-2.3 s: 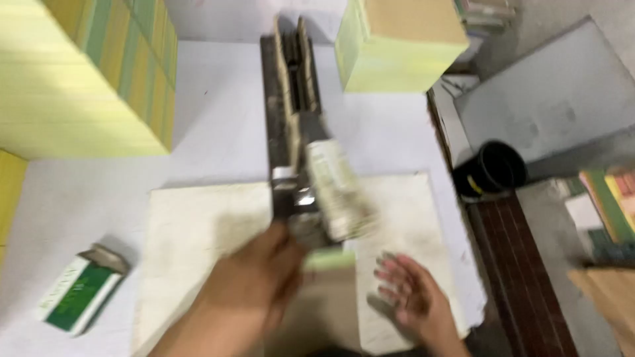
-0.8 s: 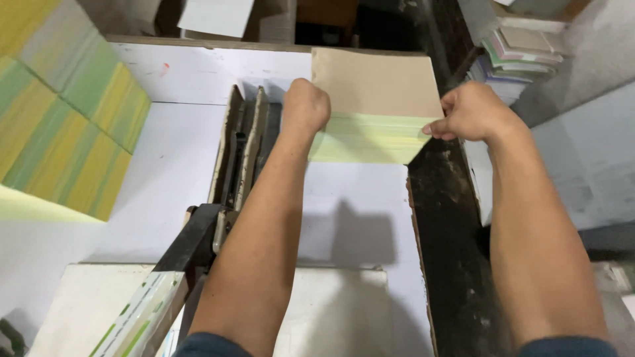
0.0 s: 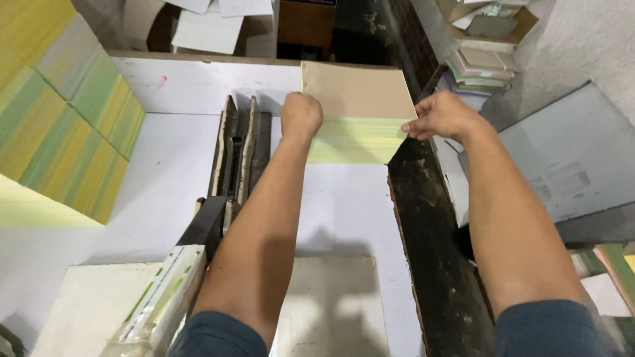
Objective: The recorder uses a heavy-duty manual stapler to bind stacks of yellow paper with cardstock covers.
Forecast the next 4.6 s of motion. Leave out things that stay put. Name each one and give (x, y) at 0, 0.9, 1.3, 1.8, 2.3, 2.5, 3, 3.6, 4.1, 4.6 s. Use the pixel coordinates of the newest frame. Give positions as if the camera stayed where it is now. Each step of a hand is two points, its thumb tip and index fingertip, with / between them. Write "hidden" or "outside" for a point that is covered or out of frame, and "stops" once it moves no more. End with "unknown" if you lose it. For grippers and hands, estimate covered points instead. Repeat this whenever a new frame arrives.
left hand: (309, 97)/(308, 102) (303, 100)/(297, 93) outside/(338, 326) outside outside outside outside outside unknown
right hand: (406, 129)/(410, 125) (413, 130)/(403, 121) (421, 232)/(419, 212) unknown

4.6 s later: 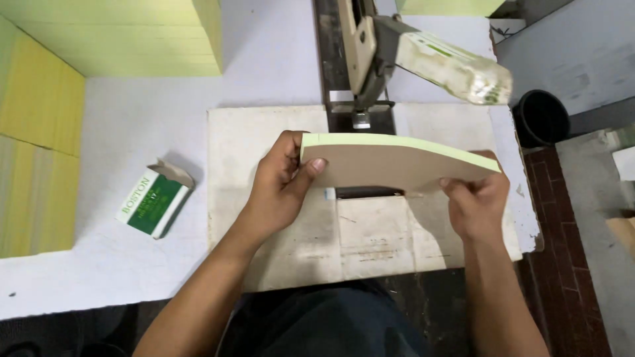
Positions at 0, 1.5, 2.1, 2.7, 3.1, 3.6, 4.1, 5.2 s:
yellow paper pad with brown cardstock cover: (397, 167) (403, 156) (398, 157) (403, 162) (396, 202) (376, 198) (362, 170) (365, 159)
left hand: (320, 163)/(319, 151) (321, 174)/(309, 145) (318, 175)/(313, 161) (321, 173)/(316, 162) (347, 156)/(347, 154) (370, 160)/(368, 147) (364, 149)/(358, 122) (352, 137)/(348, 119)
right hand: (445, 182)/(458, 163) (451, 168)/(456, 155) (452, 165)/(453, 149) (469, 175)/(472, 163) (451, 247)/(451, 241) (396, 263)/(394, 262) (383, 236)/(382, 235) (402, 180)/(408, 180)

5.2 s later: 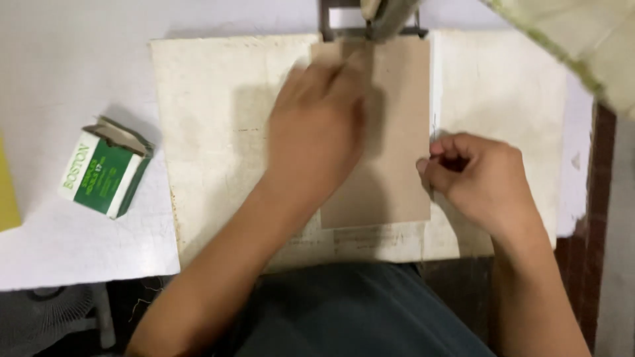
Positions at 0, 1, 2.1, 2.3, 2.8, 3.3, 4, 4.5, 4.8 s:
yellow paper pad with brown cardstock cover: (375, 134) (379, 130) (375, 132) (373, 128) (389, 149) (410, 142) (428, 151) (413, 141) (402, 141)
heavy-duty stapler lever with wrapped handle: (575, 40) (575, 40) (501, 128) (503, 129) outside (575, 33) (575, 33) outside (524, 128)
left hand: (358, 105)/(353, 73) (330, 157)/(316, 90) (378, 134)/(371, 89) (373, 137)/(372, 89) (359, 129)/(356, 88) (354, 121)/(349, 134) (378, 168)/(370, 122) (392, 240)/(406, 188) (385, 219)/(397, 190)
right hand: (424, 162)/(431, 161) (428, 160)/(434, 139) (485, 162)/(497, 150) (457, 139)/(476, 142) (618, 69)/(542, 81) (445, 129)/(461, 87) (482, 130)/(498, 91) outside/(570, 44) (477, 164)/(495, 128)

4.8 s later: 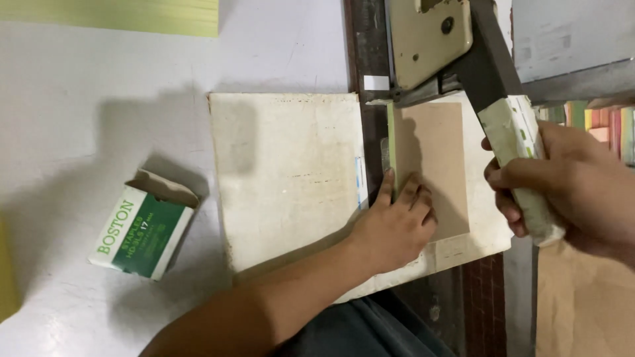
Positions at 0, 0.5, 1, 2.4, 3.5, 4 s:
yellow paper pad with brown cardstock cover: (429, 174) (430, 173) (466, 187) (435, 186) (425, 206) (475, 246)
heavy-duty stapler lever with wrapped handle: (521, 164) (472, 168) (577, 108) (577, 108) (515, 165) (629, 105)
left hand: (423, 235)/(425, 211) (420, 246)/(430, 214) (425, 258)/(437, 210) (386, 264)/(403, 222) (408, 251)/(396, 206) (433, 172)/(432, 149)
right hand: (496, 187)/(494, 164) (444, 165)/(453, 161) (468, 149)/(474, 118) (466, 140)/(465, 121) (495, 154)/(489, 144) (449, 223)/(454, 186)

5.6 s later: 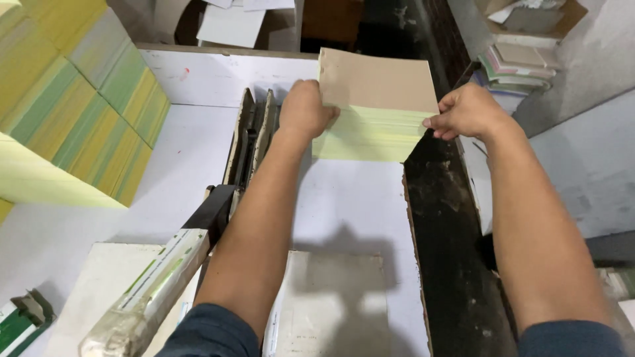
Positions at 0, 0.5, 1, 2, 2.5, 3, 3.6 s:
yellow paper pad with brown cardstock cover: (375, 81) (324, 105) stops
right hand: (429, 123)/(435, 124) (413, 155)/(426, 136) (247, 351)/(246, 307) outside outside outside outside

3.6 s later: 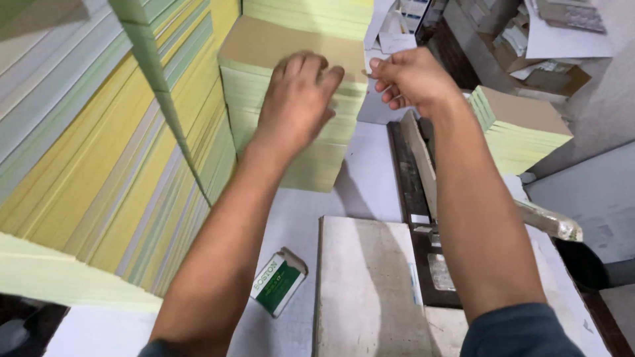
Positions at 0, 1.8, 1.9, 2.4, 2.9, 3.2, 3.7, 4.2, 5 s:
yellow paper pad with brown cardstock cover: (293, 48) (377, 189) (394, 245) (446, 285) (456, 278) (430, 276) (442, 281) (447, 265) (500, 278)
left hand: (329, 111)/(336, 73) (399, 229)/(402, 207) (412, 258)/(415, 236) (437, 289)/(431, 277) (454, 285)/(451, 263) (443, 281)/(433, 270) (509, 292)/(496, 274) (500, 283)/(485, 261) (483, 289)/(474, 268)
right hand: (371, 64)/(375, 78) (528, 226)/(525, 191) (588, 319)/(594, 270) (530, 306)/(533, 291) (524, 291)/(536, 271) (515, 285)/(519, 273) (524, 296)/(524, 280) (561, 291)/(549, 267) (581, 290)/(602, 268)

